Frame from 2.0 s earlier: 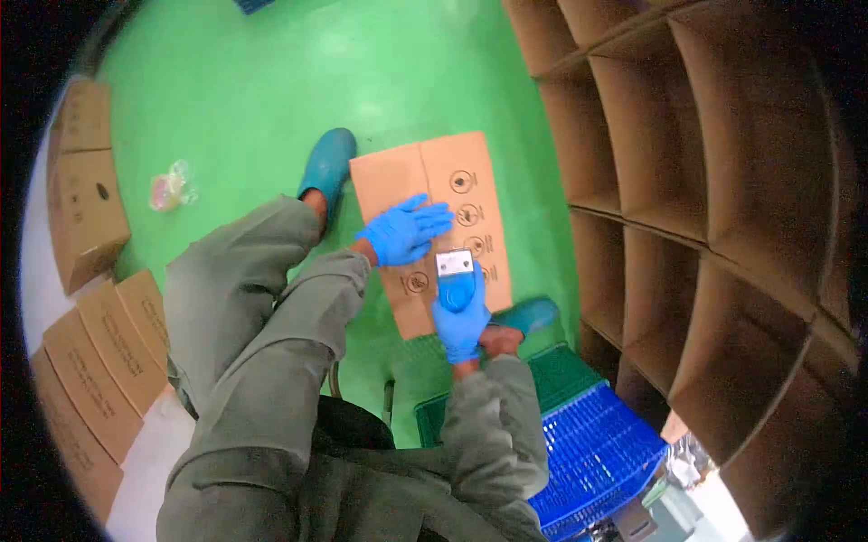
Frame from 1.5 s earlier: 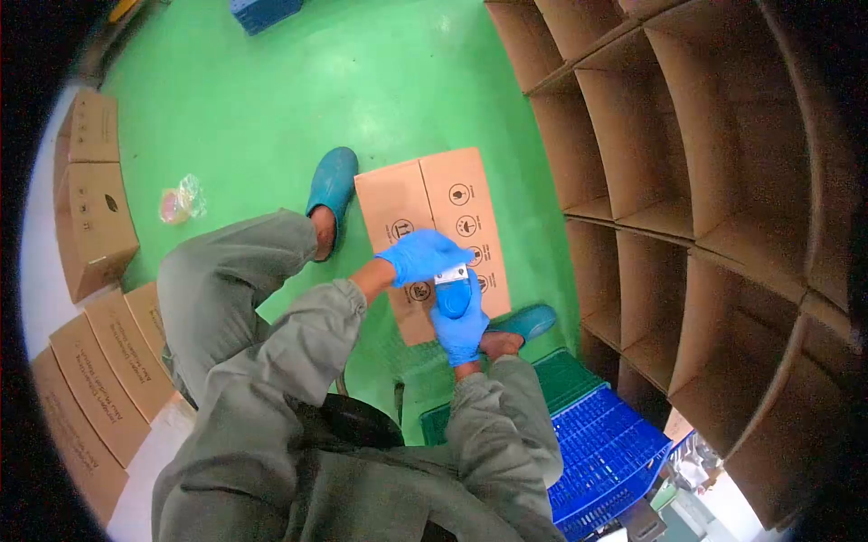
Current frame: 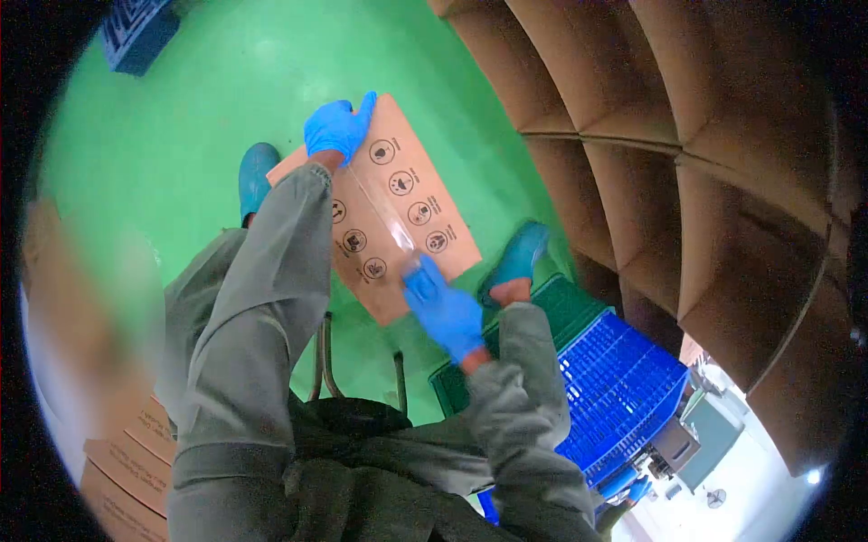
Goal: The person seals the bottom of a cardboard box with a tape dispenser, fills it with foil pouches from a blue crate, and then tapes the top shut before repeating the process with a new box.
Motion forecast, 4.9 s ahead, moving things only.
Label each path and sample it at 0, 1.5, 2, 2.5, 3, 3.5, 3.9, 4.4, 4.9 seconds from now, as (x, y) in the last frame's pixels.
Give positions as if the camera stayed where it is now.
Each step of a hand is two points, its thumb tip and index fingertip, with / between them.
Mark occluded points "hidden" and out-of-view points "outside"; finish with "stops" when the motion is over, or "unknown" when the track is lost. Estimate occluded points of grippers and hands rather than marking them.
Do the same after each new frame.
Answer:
cardboard box: (377, 210) (412, 258) stops
blue tape dispenser: (419, 275) (620, 399) (632, 495) (680, 503) (702, 324) (711, 334) stops
cardboard box: hidden (837, 374) (789, 489) (508, 488) (382, 291) (379, 217) (452, 334) (414, 296) (435, 308)
silver foil pouch: hidden hidden hidden hidden hidden (594, 444) (563, 404) (636, 420) (671, 244)
right hand: (408, 293)/(422, 257) (622, 404)/(638, 376) (623, 496)/(636, 483) (681, 494)/(683, 484) (707, 319)/(695, 323) (687, 437)/(680, 436) (556, 422)/(561, 420) (641, 433)/(649, 437) outside

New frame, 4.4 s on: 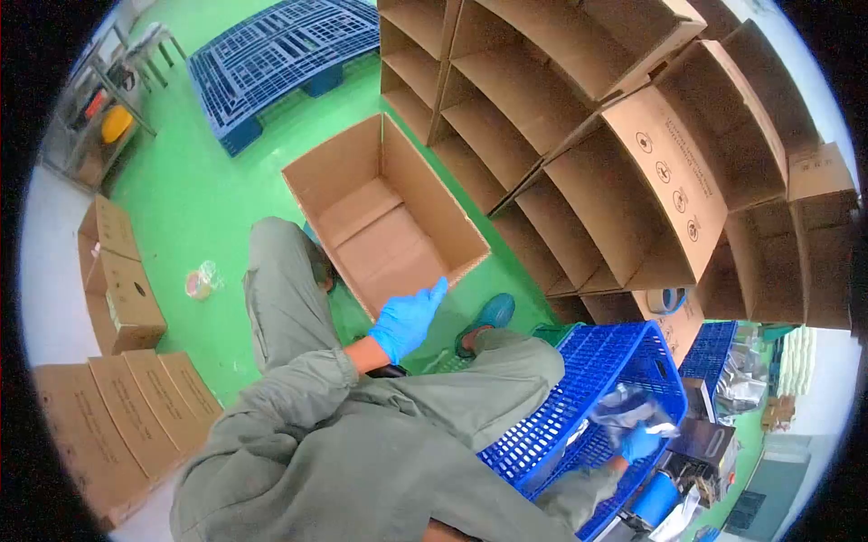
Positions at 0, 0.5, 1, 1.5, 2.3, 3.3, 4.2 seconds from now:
cardboard box: (387, 217) (398, 235) (435, 263) (448, 265) (402, 231) (418, 247) (375, 232)
silver foil pouch: (632, 411) (509, 184) (374, 219) stops
silver foil pouch: hidden hidden (588, 463) (588, 463) (697, 352) (405, 277) (405, 277)
silver foil pouch: hidden hidden hidden (530, 444) hidden (548, 444) (476, 195)
left hand: (432, 323)/(437, 283) (435, 327)/(457, 296) (430, 321)/(454, 295) (436, 317)/(458, 293) (438, 325)/(460, 291) (417, 329)/(439, 299) (426, 330)/(444, 299)
right hand: (643, 424)/(656, 428) (532, 228)/(554, 202) (648, 463)/(644, 464) (586, 490)/(572, 484) (680, 404)/(698, 401) (542, 465)/(539, 457) (544, 205)/(557, 190)

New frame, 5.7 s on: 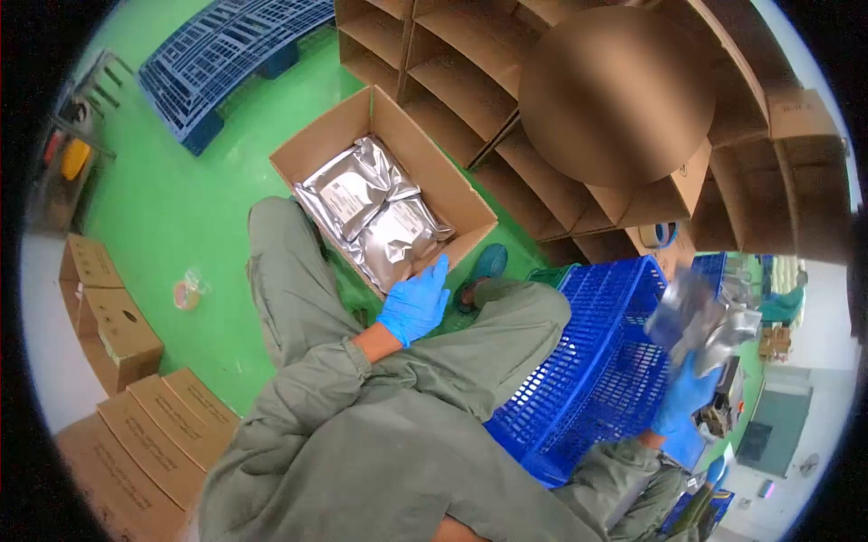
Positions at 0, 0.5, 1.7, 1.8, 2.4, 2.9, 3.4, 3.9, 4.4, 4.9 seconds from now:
cardboard box: (382, 194) (394, 203) (381, 189) (381, 189) (380, 189) (411, 215) (403, 207) (385, 192) (378, 199) (386, 206)
silver foil pouch: (703, 320) (407, 200) (392, 218) (392, 218) hidden hidden hidden hidden hidden hidden
silver foil pouch: hidden hidden (684, 325) (697, 296) (354, 185) stops
silver foil pouch: hidden hidden hidden hidden hidden (651, 412) (565, 380) (649, 343) (458, 187) (381, 190)
left hand: (441, 294)/(442, 259) (425, 319)/(425, 287) (436, 300)/(422, 290) (436, 301)/(422, 291) (433, 294)/(420, 283) (433, 296)/(420, 280) (426, 291)/(413, 279) (437, 300)/(421, 289) (337, 213)/(325, 194) (339, 160)/(311, 138)
right hand: (693, 350)/(710, 349) (493, 213)/(511, 192) (684, 348)/(690, 353) (707, 342)/(725, 332) (311, 242)/(316, 236) (673, 433)/(665, 432) (523, 415)/(524, 424) (653, 358)/(671, 366) (494, 187)/(519, 145) (445, 281)/(462, 262)

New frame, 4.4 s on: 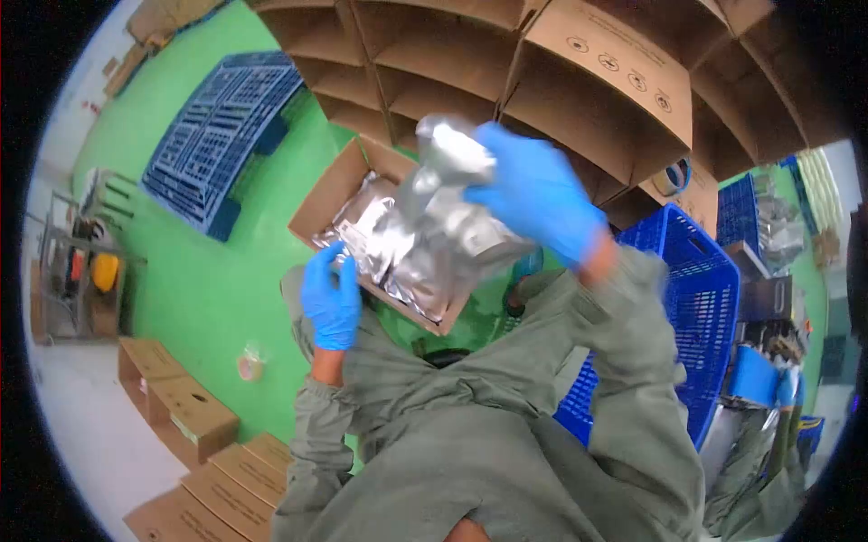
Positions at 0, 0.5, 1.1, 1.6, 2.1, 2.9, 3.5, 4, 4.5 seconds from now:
blue tape dispenser: (671, 176) (671, 176) (671, 176) (671, 176) (671, 176) (671, 176) (671, 176) (671, 176) (698, 198)
cardboard box: (387, 237) (405, 240) (391, 273) (399, 238) (394, 242) (382, 236) (385, 232) (411, 237) (393, 236)
silver foil pouch: (454, 203) (394, 227) (394, 227) (394, 227) (394, 227) hidden hidden hidden hidden
left hand: (354, 260)/(340, 247) (348, 212)/(318, 200) (413, 288)/(393, 245) (413, 274)/(362, 231) (401, 272)/(361, 239) (407, 258)/(402, 228) (407, 277)/(405, 257) (408, 258)/(408, 233) (404, 254)/(404, 231)
right hand: (475, 195)/(484, 149) (475, 292)/(486, 270) (361, 135)/(369, 85) (408, 239)/(408, 210) (408, 258)/(409, 222) (405, 230)/(406, 212) (356, 177)/(366, 177) (659, 173)/(654, 177) (697, 182)/(696, 184)

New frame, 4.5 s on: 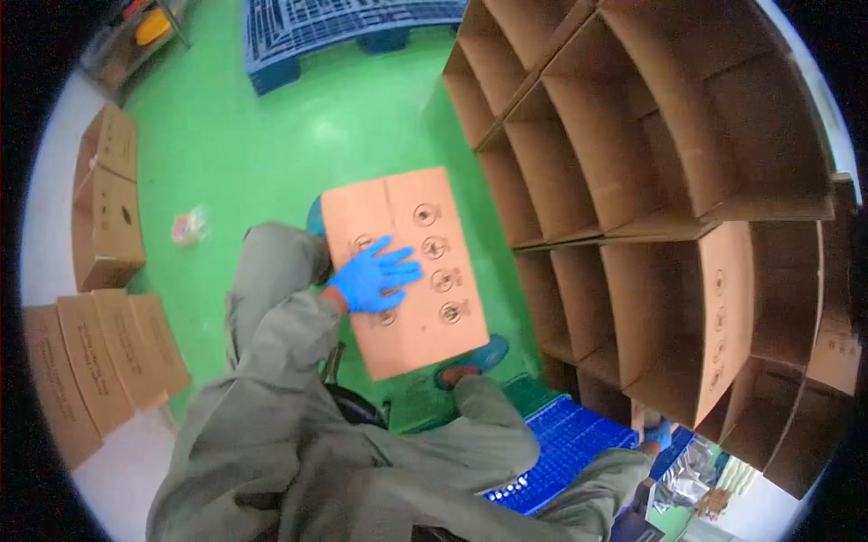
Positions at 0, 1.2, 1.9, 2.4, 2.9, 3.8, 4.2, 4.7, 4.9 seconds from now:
blue tape dispenser: (656, 427) (432, 320) (392, 232) (404, 273) (429, 396) (612, 443) (641, 418) hidden hidden
cardboard box: (404, 271) (388, 268) (409, 280) (406, 272) (421, 293) (408, 279) (444, 295) (400, 270) (397, 238)
left hand: (399, 293)/(418, 273) (418, 283)/(419, 287) (378, 192)/(374, 191) (439, 206)/(434, 169) (459, 296)/(468, 254) (399, 396)/(406, 378) (452, 359)/(460, 346) (483, 274)/(477, 264) (457, 249)/(457, 232)
right hand: (668, 415)/(665, 415) (405, 332)/(443, 302) (377, 231)/(416, 202) (399, 286)/(416, 268) (428, 400)/(439, 386) (624, 462)/(626, 462) (654, 402)/(655, 403) (477, 369)/(470, 364) (438, 328)/(439, 321)

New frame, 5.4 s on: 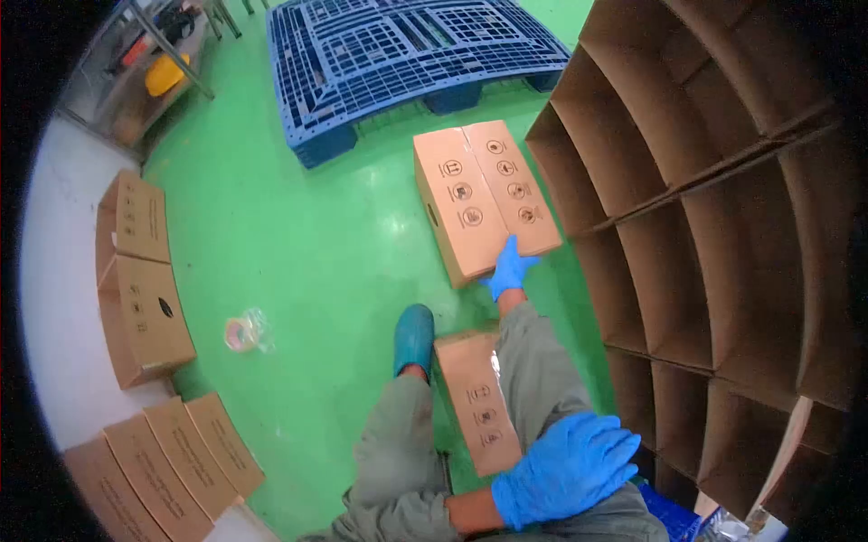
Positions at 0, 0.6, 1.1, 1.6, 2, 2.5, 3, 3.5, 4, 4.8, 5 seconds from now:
cardboard box: (484, 201) (489, 156) stops
cardboard box: (739, 454) (753, 447) (763, 441) (649, 517) (515, 405) (524, 420) (535, 414) (526, 412) (508, 413) (528, 419) (521, 423)
silver foil pouch: hidden hidden hidden hidden outside outside outside (504, 385) (504, 385) (504, 385) hidden
left hand: (627, 471)/(635, 437) (596, 427)/(597, 406) (597, 449)/(598, 431) outside (466, 494)/(480, 498) (483, 514)/(492, 513) (492, 522)/(499, 520) (489, 522)/(498, 522) (472, 518)/(490, 520) (487, 527)/(500, 527) (485, 525)/(501, 527)
right hand: (512, 236)/(539, 253) (525, 324)/(529, 319) (763, 496)/(782, 476) outside outside outside unknown

